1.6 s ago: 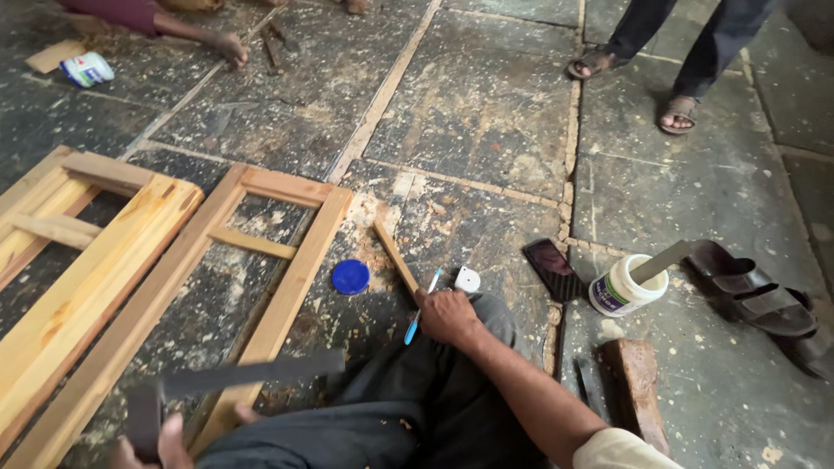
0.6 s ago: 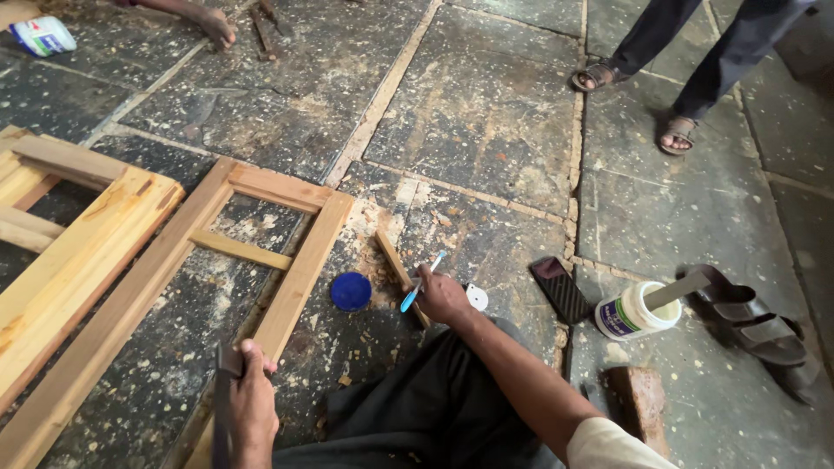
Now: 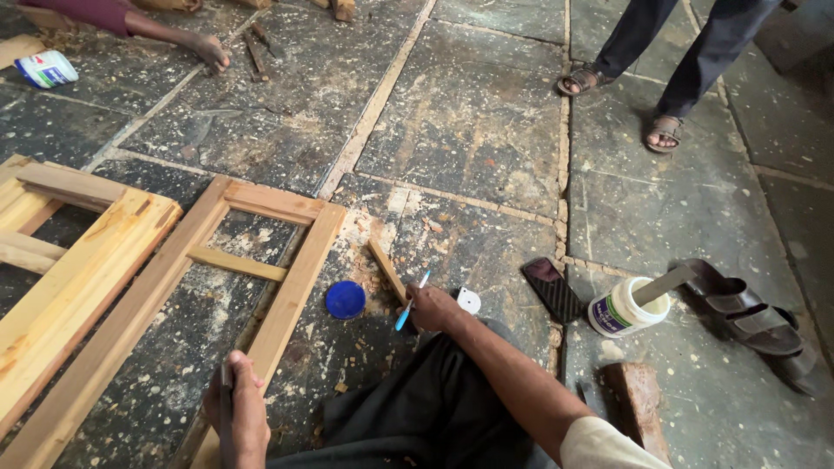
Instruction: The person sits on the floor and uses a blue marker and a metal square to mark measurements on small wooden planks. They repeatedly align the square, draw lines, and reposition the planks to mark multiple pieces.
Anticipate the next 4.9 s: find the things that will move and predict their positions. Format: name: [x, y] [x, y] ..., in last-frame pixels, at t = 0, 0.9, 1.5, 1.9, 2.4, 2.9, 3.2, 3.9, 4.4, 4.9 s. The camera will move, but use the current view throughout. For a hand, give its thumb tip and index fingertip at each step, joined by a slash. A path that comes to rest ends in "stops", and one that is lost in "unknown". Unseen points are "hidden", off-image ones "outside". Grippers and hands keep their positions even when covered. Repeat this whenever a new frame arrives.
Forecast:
blue and white marker pen: [412, 302] [410, 315] [409, 316] [409, 316] [406, 313] [413, 293] [405, 301] [399, 317] stops
metal try square: [225, 406] [202, 412] [199, 415] [199, 417] [194, 423] [195, 434] stops
left hand: [235, 355]/[251, 366] [211, 362]/[230, 372] [208, 363]/[224, 373] [209, 366]/[223, 375] [203, 363]/[220, 372] [203, 372]/[221, 378] [203, 374]/[219, 383] [205, 377]/[220, 386] stops
right hand: [397, 311]/[411, 297] [417, 319]/[411, 317] [403, 321]/[408, 322] [418, 319]/[403, 318] [412, 316]/[401, 314] [409, 297]/[405, 270] [393, 301]/[397, 286] [405, 323]/[392, 303] [403, 325]/[390, 309] [397, 323]/[389, 309]

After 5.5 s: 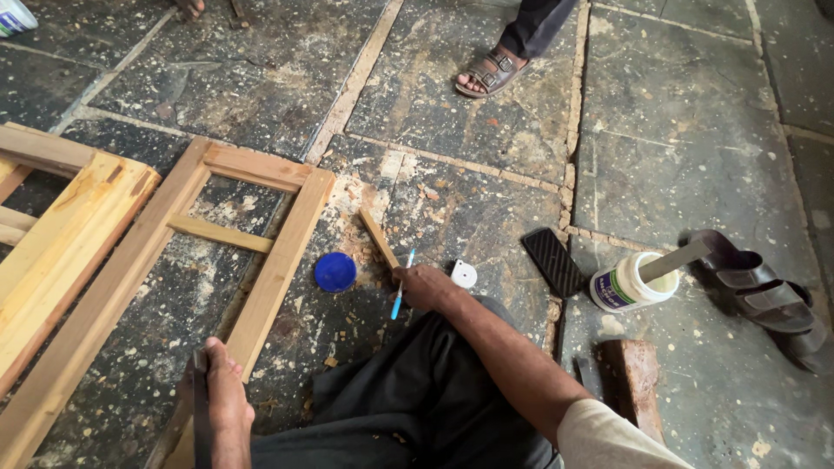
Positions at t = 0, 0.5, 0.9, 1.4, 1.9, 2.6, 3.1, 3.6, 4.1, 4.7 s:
blue and white marker pen: [403, 285] [403, 285] [402, 285] [401, 283] [401, 284] [400, 280] [401, 259] outside outside outside
metal try square: [201, 401] [203, 399] [204, 397] [203, 399] [202, 399] [204, 393] [174, 385] [150, 437] [172, 437] outside
left hand: [213, 337]/[223, 356] [213, 337]/[223, 356] [216, 335]/[226, 349] [214, 334]/[225, 350] [214, 335]/[227, 352] [215, 335]/[222, 347] [162, 344]/[178, 351] [146, 364]/[175, 368] [173, 357]/[199, 361] [150, 369]/[188, 371]
right hand: [390, 298]/[397, 283] [387, 297]/[397, 281] [388, 293]/[396, 280] [385, 293]/[396, 279] [387, 291]/[394, 277] [387, 290]/[396, 277] [383, 269]/[391, 257] outside outside outside

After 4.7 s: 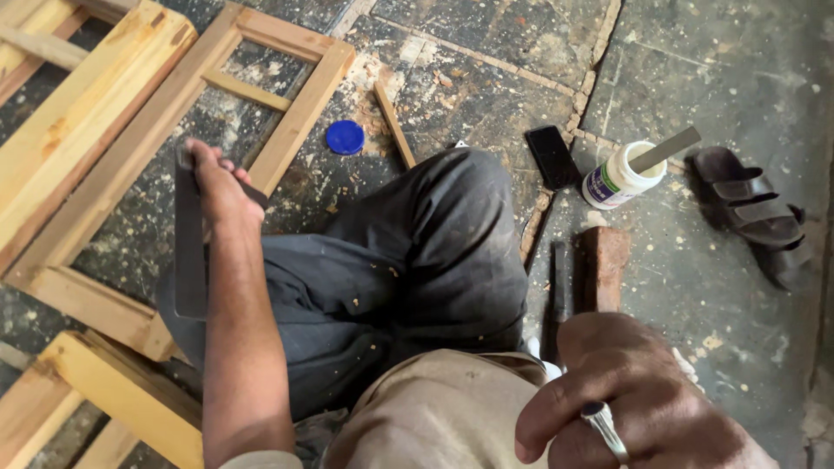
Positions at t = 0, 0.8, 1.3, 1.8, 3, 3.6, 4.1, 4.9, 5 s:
blue and white marker pen: [605, 430] [640, 247] [426, 170] [419, 173] [389, 185] [496, 215] [454, 164] [430, 148] [430, 149]
small wooden plank: [396, 128] [396, 128] [396, 128] [388, 135] [309, 129] [324, 117] [342, 129] [355, 142] [357, 144]
metal try square: [190, 221] [193, 209] [253, 192] [319, 173] [250, 69] stops
left hand: [185, 141]/[215, 155] [196, 149]/[223, 158] [249, 174]/[250, 182] [314, 208]/[308, 193] [328, 161]/[328, 138] [318, 140]/[351, 133] [338, 151]/[349, 144] [342, 166]/[364, 155] [343, 167]/[364, 155]
right hand: outside [716, 319]/[608, 241] [411, 170]/[414, 164] [406, 174]/[417, 165] [368, 182]/[360, 177] [480, 207]/[485, 195] [432, 154]/[423, 148] [393, 152]/[391, 149] [393, 152]/[391, 148]

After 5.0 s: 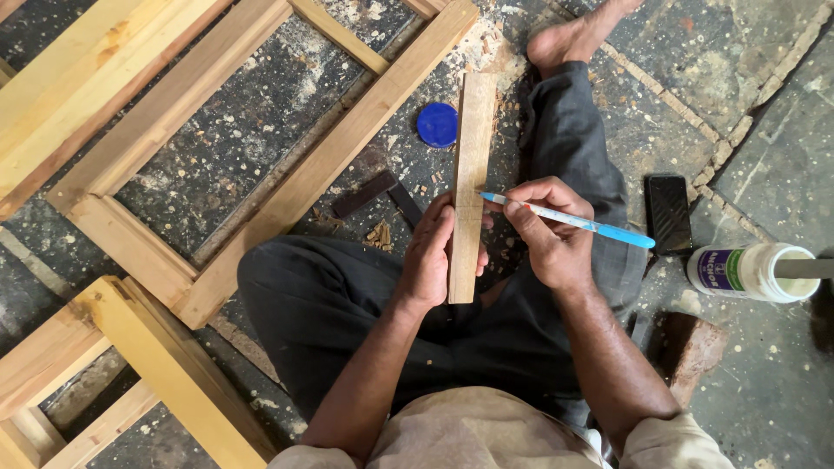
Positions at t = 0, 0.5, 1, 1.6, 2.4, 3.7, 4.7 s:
blue and white marker pen: [566, 219] [567, 217] [563, 218] [563, 217] [559, 222] [558, 213] [554, 232]
right hand: [512, 204]/[512, 199] [510, 205]/[507, 197] [509, 207]/[504, 197] [510, 206]/[504, 196] [504, 212]/[497, 204] [504, 201]/[493, 196] [495, 218]/[487, 208]

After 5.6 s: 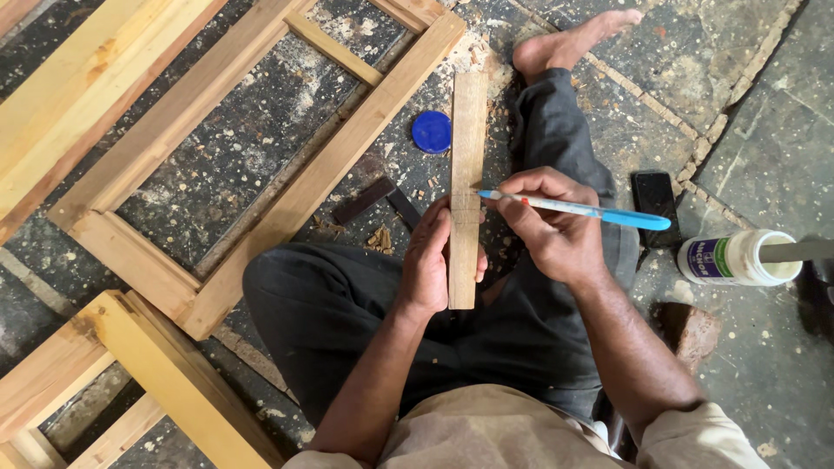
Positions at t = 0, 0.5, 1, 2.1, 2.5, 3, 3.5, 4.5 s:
blue and white marker pen: [573, 208] [562, 211] [562, 203] [555, 230] [554, 229] [551, 211] [542, 244] [504, 260]
left hand: [438, 212]/[467, 193] [438, 211]/[466, 191] [441, 212]/[464, 193] [443, 215]/[464, 198] [441, 213]/[466, 197] [440, 213]/[463, 195] [437, 211]/[461, 196] [469, 221]/[466, 202]
right hand: [508, 199]/[503, 192] [497, 206]/[492, 196] [491, 205]/[492, 195] [489, 223]/[486, 218] [489, 227]/[483, 223] [487, 207]/[483, 201] [481, 232]/[478, 225] [475, 246]/[483, 216]

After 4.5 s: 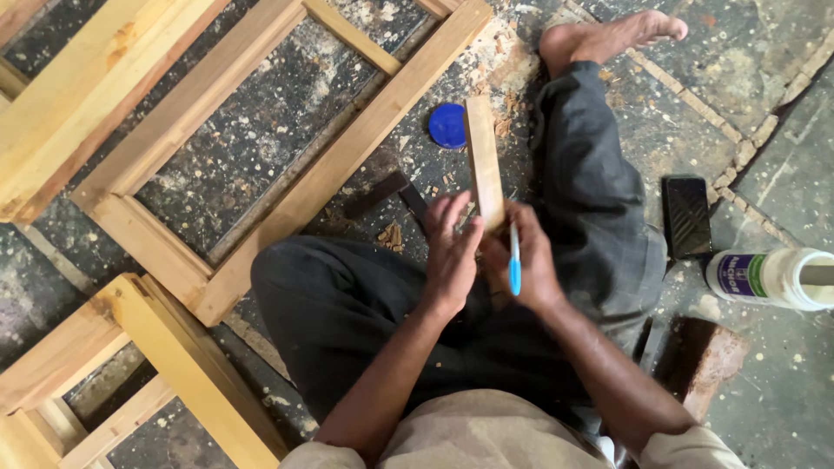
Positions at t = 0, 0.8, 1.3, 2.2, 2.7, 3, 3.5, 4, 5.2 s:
blue and white marker pen: [515, 258] [520, 225] [480, 220] [480, 219] [492, 202] [506, 205] [543, 218] [531, 206] [404, 79]
small wooden plank: [487, 180] [503, 188] [457, 181] [430, 141] [449, 150] [463, 148] [495, 155] [491, 154] [498, 213]
metal try square: [403, 186] [403, 186] [420, 200] [428, 217] [420, 210] stops
left hand: [480, 217]/[477, 196] [342, 188]/[328, 154] [395, 174]/[384, 157] [417, 185]/[403, 166] [414, 198]/[403, 177] [408, 195]/[398, 171] [412, 197]/[401, 178] [410, 198]/[400, 177] [393, 161]/[357, 126]
right hand: [485, 242]/[496, 211] [498, 216]/[520, 194] [470, 218]/[482, 187] [447, 210]/[454, 176] [481, 190]/[491, 168] [488, 194]/[510, 175] [502, 199]/[497, 182] [497, 188]/[497, 179] [395, 88]/[409, 60]

